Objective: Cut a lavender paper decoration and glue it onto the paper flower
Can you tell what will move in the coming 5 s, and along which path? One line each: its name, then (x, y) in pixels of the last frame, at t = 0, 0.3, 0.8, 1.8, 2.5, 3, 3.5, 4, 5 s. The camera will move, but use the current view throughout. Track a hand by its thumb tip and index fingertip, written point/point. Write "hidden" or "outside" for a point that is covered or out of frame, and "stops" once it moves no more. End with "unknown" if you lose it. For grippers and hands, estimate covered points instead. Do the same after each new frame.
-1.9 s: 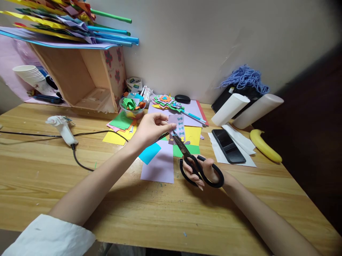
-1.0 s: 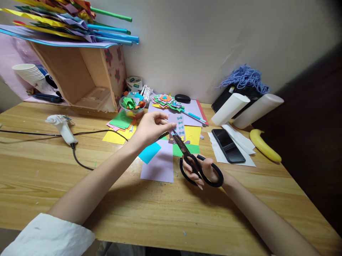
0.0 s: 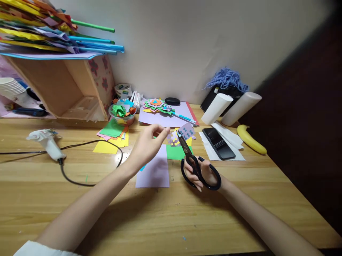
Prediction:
black scissors: (193, 162) (193, 164) (191, 168) (191, 169) (193, 170) (194, 170) (193, 171) (193, 171) (196, 159)
small lavender paper with blue bow pattern: (186, 132) (191, 134) (189, 138) (187, 144) (185, 150) (187, 147) (186, 150) (186, 151) (170, 155)
left hand: (173, 128)/(170, 135) (181, 139)/(181, 147) (182, 140)/(178, 143) (176, 139)/(173, 145) (175, 145)/(169, 151) (177, 144)/(169, 151) (172, 144)/(171, 148) (173, 144)/(169, 148) (172, 147)/(168, 149)
right hand: (208, 161)/(190, 171) (207, 165)/(189, 173) (203, 172)/(188, 177) (206, 175)/(189, 179) (206, 176)/(193, 181) (206, 174)/(192, 180) (212, 174)/(191, 181) (206, 177)/(192, 181) (191, 159)/(191, 168)

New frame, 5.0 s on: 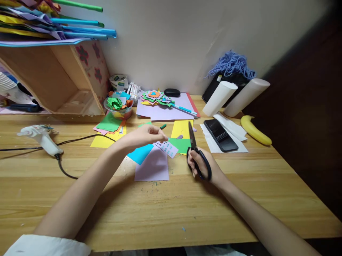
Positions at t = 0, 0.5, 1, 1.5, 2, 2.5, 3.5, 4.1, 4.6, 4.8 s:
black scissors: (196, 151) (204, 144) (204, 144) (204, 145) (195, 157) (195, 157) (193, 159) stops
small lavender paper with blue bow pattern: (167, 148) (172, 150) (171, 149) (174, 146) (175, 125) (180, 132) (175, 131) stops
left hand: (170, 140)/(165, 143) (172, 136)/(173, 139) (168, 150)/(167, 144) (174, 146)/(169, 145) (181, 127)/(174, 131) (185, 135)/(180, 137) (179, 133)/(173, 135) (181, 134)/(176, 134) (182, 134)/(178, 133) (178, 131)/(175, 132)
right hand: (190, 152)/(190, 161) (193, 142)/(193, 154) (198, 139)/(195, 152) (209, 139)/(196, 150) (208, 154)/(184, 167) (209, 155)/(186, 166) (207, 160)/(185, 169) (207, 161)/(185, 169) (209, 163)/(188, 168) (207, 165)/(188, 170)

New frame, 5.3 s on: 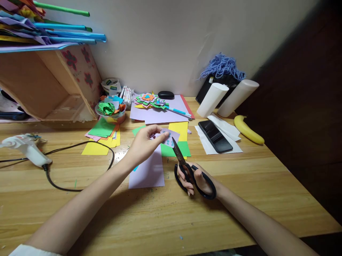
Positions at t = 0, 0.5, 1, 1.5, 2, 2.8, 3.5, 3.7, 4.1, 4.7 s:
left hand: (170, 133)/(166, 139) (171, 134)/(165, 139) (171, 135)/(167, 138) (171, 135)/(166, 139) (177, 142)/(171, 139) (178, 145)/(173, 142) (178, 146)/(173, 141) (178, 146)/(173, 141) (178, 147)/(173, 142) (173, 141)/(168, 136)

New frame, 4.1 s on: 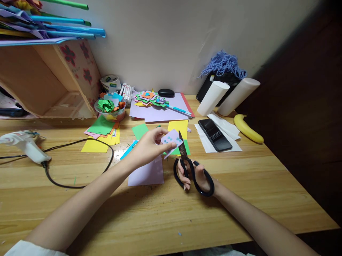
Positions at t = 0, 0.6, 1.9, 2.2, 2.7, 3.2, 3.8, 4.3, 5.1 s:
small lavender paper with blue bow pattern: (170, 139) (169, 138) (173, 129) (174, 133) (173, 134) (174, 134) (174, 135) (174, 135) (179, 136)
left hand: (178, 145)/(172, 140) (173, 139)/(168, 134) (172, 136)/(167, 145) (173, 139)/(169, 148) (171, 139)/(166, 149) (169, 137)/(164, 149) stops

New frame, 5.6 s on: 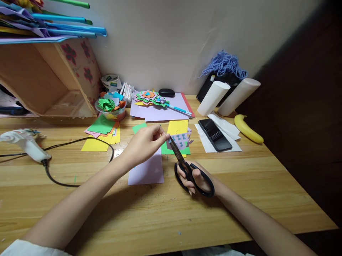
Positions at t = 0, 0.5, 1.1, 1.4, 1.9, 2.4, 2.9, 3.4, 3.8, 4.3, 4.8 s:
black scissors: (185, 166) (184, 168) (183, 175) (182, 175) (182, 174) (183, 171) (184, 171) (183, 170) (183, 170) (182, 171) (186, 163)
small lavender paper with blue bow pattern: (179, 141) (178, 144) (174, 153) (173, 154) (174, 150) (174, 141) (174, 139) (174, 139) (174, 139) (174, 149) (180, 139)
left hand: (170, 135)/(163, 142) (170, 133)/(164, 140) (171, 145)/(166, 150) (169, 147)/(163, 152) (169, 145)/(163, 151) (171, 140)/(165, 145) (171, 139)/(164, 144) (171, 139)/(165, 144) (171, 139)/(165, 144) (172, 143)/(167, 149) (172, 137)/(168, 144)
right hand: (199, 171)/(184, 177) (197, 173)/(183, 178) (197, 178)/(185, 187) (195, 179)/(185, 187) (193, 179)/(186, 185) (199, 173)/(183, 183) (199, 173)/(184, 182) (199, 172)/(183, 182) (197, 173)/(183, 181) (193, 176)/(183, 183) (197, 166)/(184, 175)

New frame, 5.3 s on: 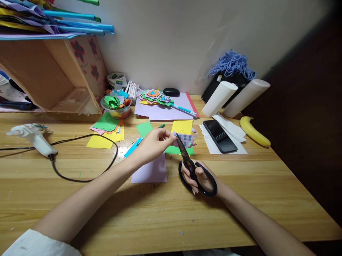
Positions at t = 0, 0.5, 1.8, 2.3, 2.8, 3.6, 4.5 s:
small lavender paper with blue bow pattern: (185, 141) (181, 147) (177, 150) (181, 147) (177, 149) stops
right hand: (198, 169)/(187, 175) (208, 173)/(186, 178) (204, 173)/(187, 178) (203, 172)/(186, 177) (203, 173)/(186, 176) (203, 174)/(188, 178) (206, 174)/(187, 179)

